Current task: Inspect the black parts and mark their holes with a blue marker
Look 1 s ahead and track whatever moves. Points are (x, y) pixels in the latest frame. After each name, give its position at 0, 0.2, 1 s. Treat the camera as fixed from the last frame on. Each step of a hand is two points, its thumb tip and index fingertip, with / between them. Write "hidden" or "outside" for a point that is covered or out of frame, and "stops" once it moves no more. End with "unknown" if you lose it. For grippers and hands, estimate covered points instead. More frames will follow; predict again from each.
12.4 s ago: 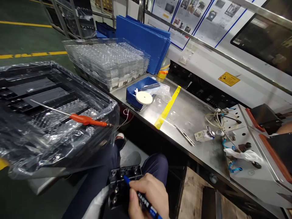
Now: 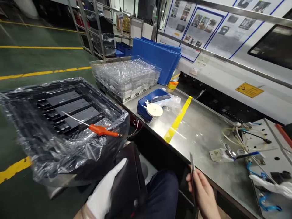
black rectangular housing part: (129, 181) (126, 179) (120, 188)
thin metal file: (193, 175) (171, 178) (156, 202)
left hand: (126, 167)/(131, 161) (121, 194)/(121, 165) (120, 167)/(125, 169)
right hand: (193, 172)/(187, 169) (174, 187)/(169, 178) (163, 206)/(156, 202)

